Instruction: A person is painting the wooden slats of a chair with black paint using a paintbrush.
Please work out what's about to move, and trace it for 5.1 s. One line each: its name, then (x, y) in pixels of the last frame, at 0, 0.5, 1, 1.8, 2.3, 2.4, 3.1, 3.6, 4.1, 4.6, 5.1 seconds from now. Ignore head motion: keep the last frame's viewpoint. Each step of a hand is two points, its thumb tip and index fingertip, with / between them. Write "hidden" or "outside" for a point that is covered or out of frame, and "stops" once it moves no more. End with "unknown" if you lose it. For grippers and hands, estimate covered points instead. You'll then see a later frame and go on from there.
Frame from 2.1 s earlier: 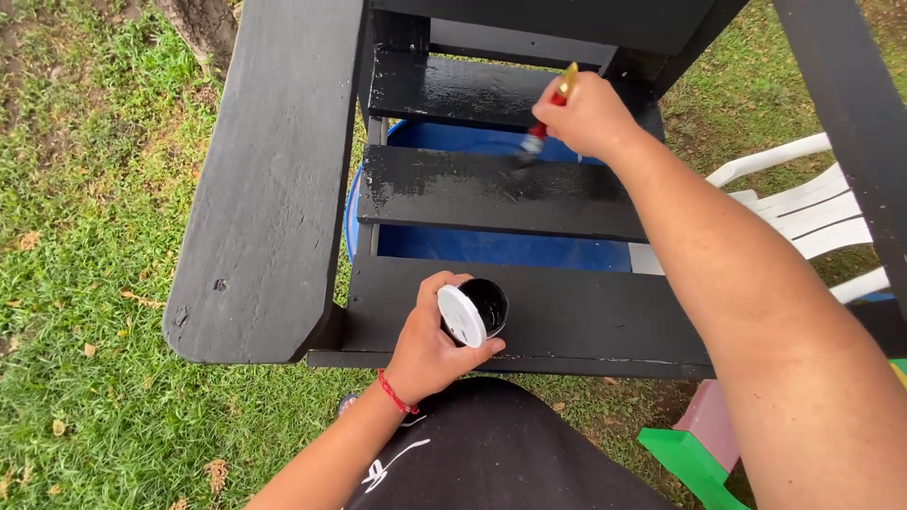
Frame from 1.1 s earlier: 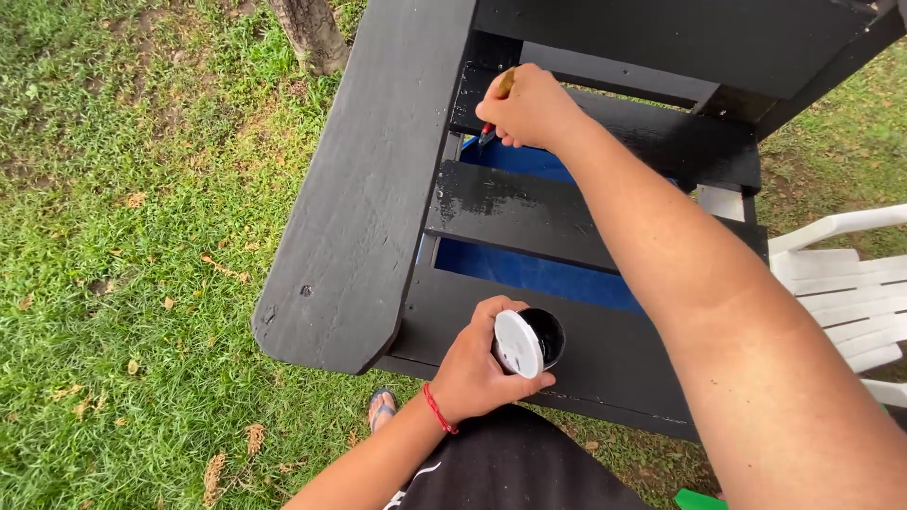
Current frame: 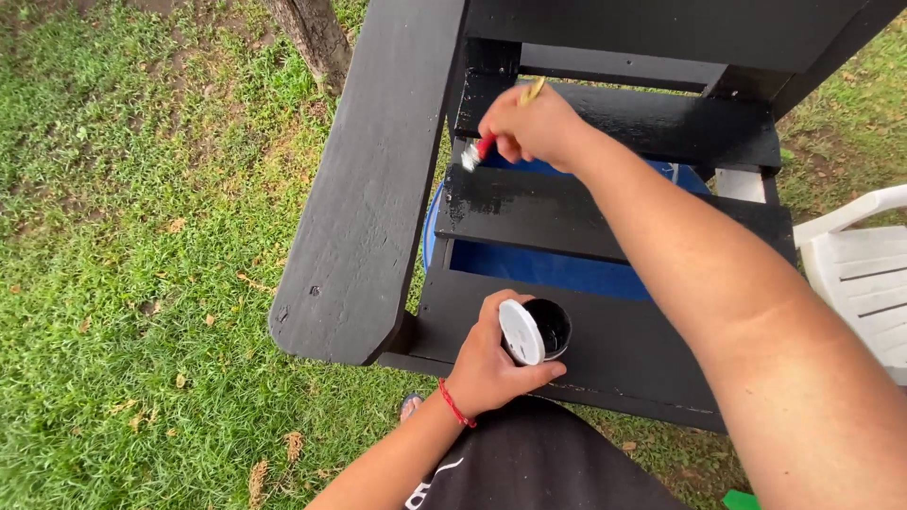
red-handled paintbrush: (492, 135) (546, 147) (557, 139) (472, 202) (471, 194) (477, 177) (490, 166) (466, 189) (464, 186) (503, 163) (637, 166)
right hand: (497, 124)/(491, 137) (550, 148)/(538, 150) (555, 137)/(551, 153) (469, 198)/(466, 209) (467, 190)/(465, 203) (469, 176)/(465, 188) (477, 164)/(478, 176) (467, 177)/(467, 197) (460, 178)/(460, 194) (498, 151)/(501, 172) (634, 168)/(638, 177)

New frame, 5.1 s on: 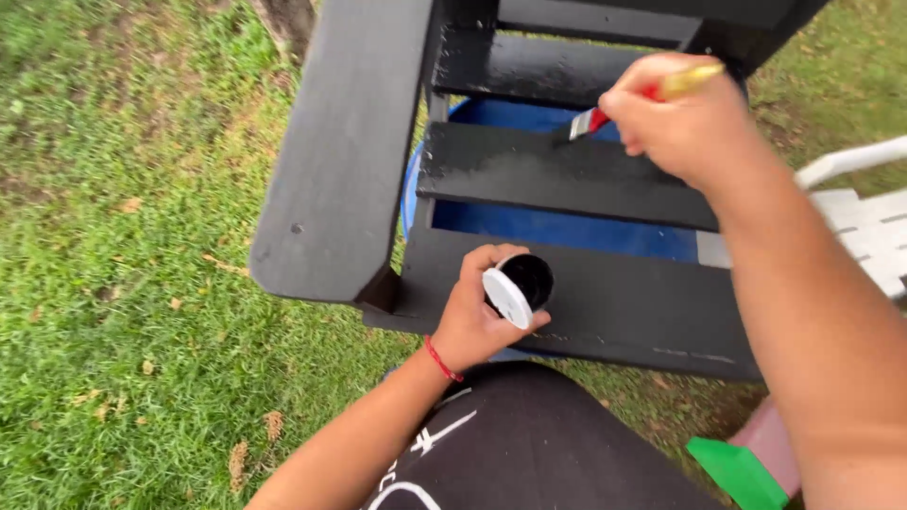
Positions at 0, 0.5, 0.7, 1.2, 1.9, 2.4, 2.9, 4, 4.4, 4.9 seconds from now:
red-handled paintbrush: (624, 108) (756, 446) (738, 490) (695, 497) (657, 447) (739, 390) (719, 364) (671, 239) (583, 159) (580, 119)
small black paint jar with attached white lid: (520, 286) (554, 318) (573, 340) (598, 363) (604, 367) (586, 338) (576, 319) (534, 290) stops
left hand: (544, 321)/(508, 259) (543, 354)/(535, 281) (570, 377)/(569, 287) (605, 372)/(604, 327) (605, 361)/(611, 334) (589, 350)/(591, 301) (586, 339)/(578, 284) (538, 324)/(529, 257) stops
right hand: (620, 110)/(624, 119) outside/(806, 418) outside outside (637, 483)/(637, 415) (797, 399)/(760, 373) (778, 367)/(742, 353) (720, 228)/(695, 233) (602, 150)/(594, 151) (587, 103)/(579, 110)

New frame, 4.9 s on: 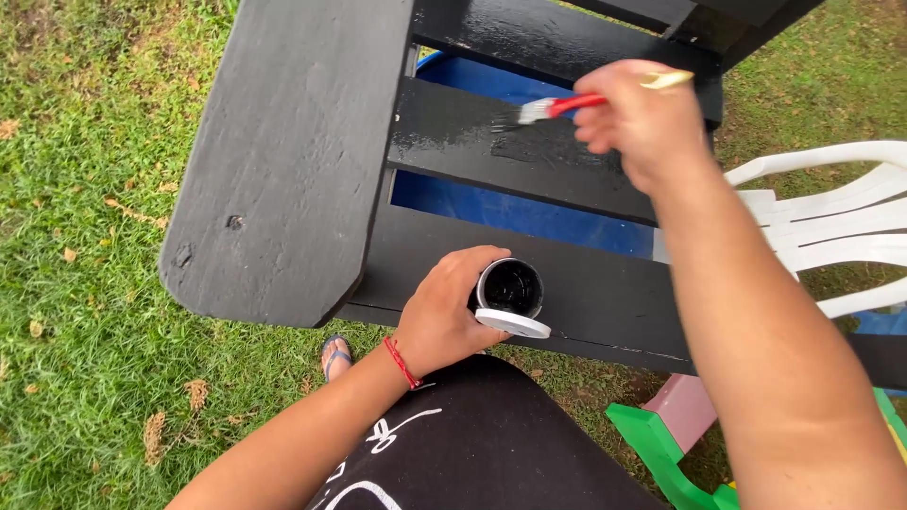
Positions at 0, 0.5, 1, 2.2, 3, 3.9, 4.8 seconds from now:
red-handled paintbrush: (578, 102) (649, 146) (770, 189) (726, 180) (816, 172) (765, 196) (761, 186)
left hand: (507, 329)/(507, 257) (505, 331)/(505, 260) (508, 340)/(508, 263) (520, 346)/(512, 268) (520, 340)/(513, 267) stops
right hand: (589, 85)/(578, 91) (669, 124)/(648, 140) (787, 181)/(766, 194) (740, 168)/(733, 182) (819, 167)/(809, 177) (790, 180)/(782, 189) (746, 171)/(747, 186)

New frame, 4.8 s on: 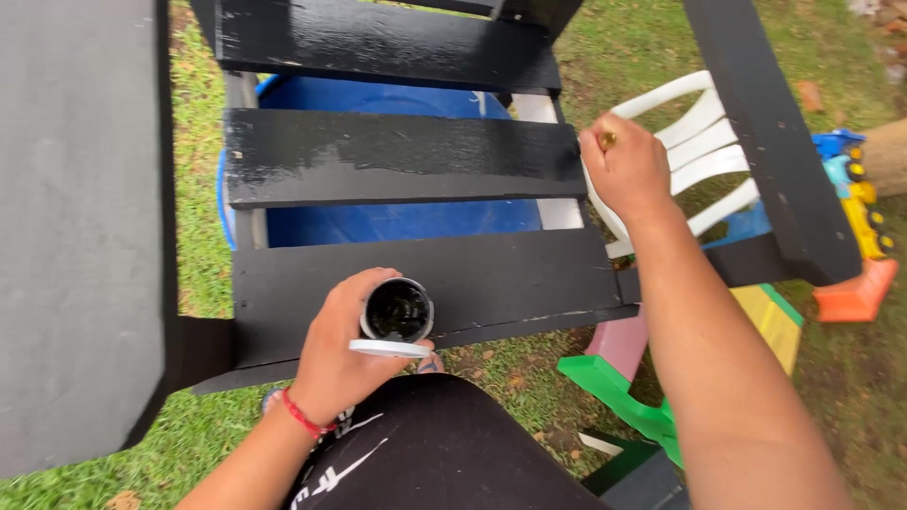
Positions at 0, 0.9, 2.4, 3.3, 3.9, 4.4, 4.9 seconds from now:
red-handled paintbrush: (604, 143) (340, 118) (452, 68) (394, 139) (331, 155) (301, 159) (407, 153)
left hand: (427, 346)/(394, 277) (424, 355)/(397, 282) (423, 361)/(398, 282) (421, 360)/(398, 284) (420, 367)/(395, 284) stops
right hand: (588, 133)/(594, 145) (345, 87)/(354, 111) (440, 49)/(449, 72) (387, 116)/(384, 143) (330, 124)/(334, 149) (299, 136)/(310, 163) (406, 116)/(421, 141)

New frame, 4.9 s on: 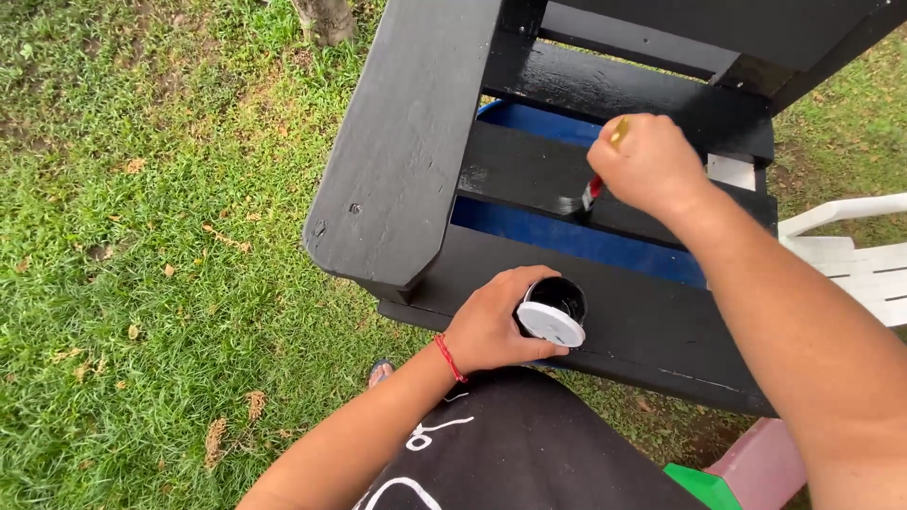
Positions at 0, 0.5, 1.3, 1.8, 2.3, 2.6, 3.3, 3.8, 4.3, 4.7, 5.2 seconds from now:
red-handled paintbrush: (599, 174) (483, 125) (515, 148) (482, 121) (498, 140) (498, 128) (514, 167) (502, 142) (514, 137) (515, 145) (540, 117)
right hand: (610, 143)/(616, 167) (482, 116)/(479, 136) (524, 121)/(518, 140) (470, 131)/(476, 148) (496, 132)/(494, 148) (493, 114)/(487, 133) (529, 141)/(526, 161) (514, 139)/(517, 146) (511, 131)/(509, 136) (523, 131)/(521, 140) (546, 103)/(540, 116)

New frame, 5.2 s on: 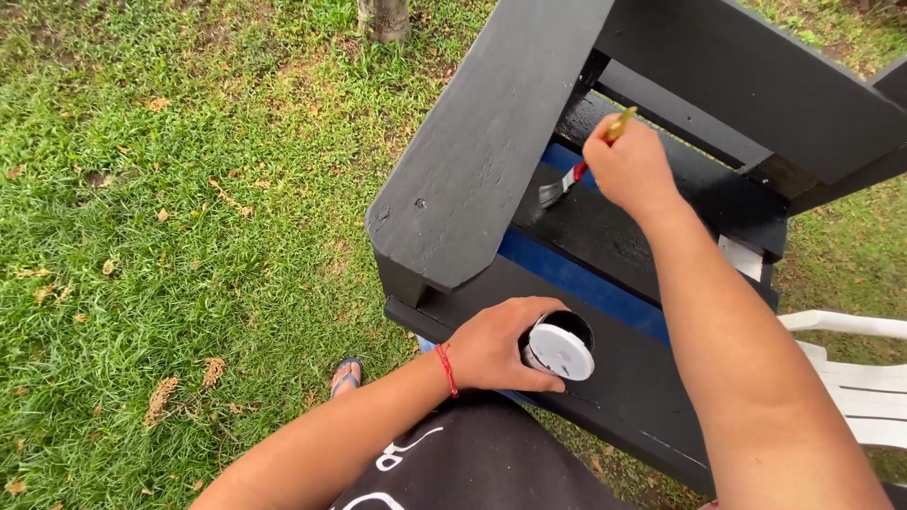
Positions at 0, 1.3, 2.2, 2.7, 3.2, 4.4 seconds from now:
red-handled paintbrush: (585, 162) (711, 282) (809, 314) (633, 174) (778, 288) (699, 197)
left hand: (566, 392)/(568, 308) (551, 395)/(572, 326) (549, 402)/(573, 333) stops
right hand: (595, 150)/(585, 160) (718, 271)/(712, 284) (838, 291)/(817, 320) (644, 167)/(642, 169) (802, 270)/(805, 289) (712, 198)/(697, 197)

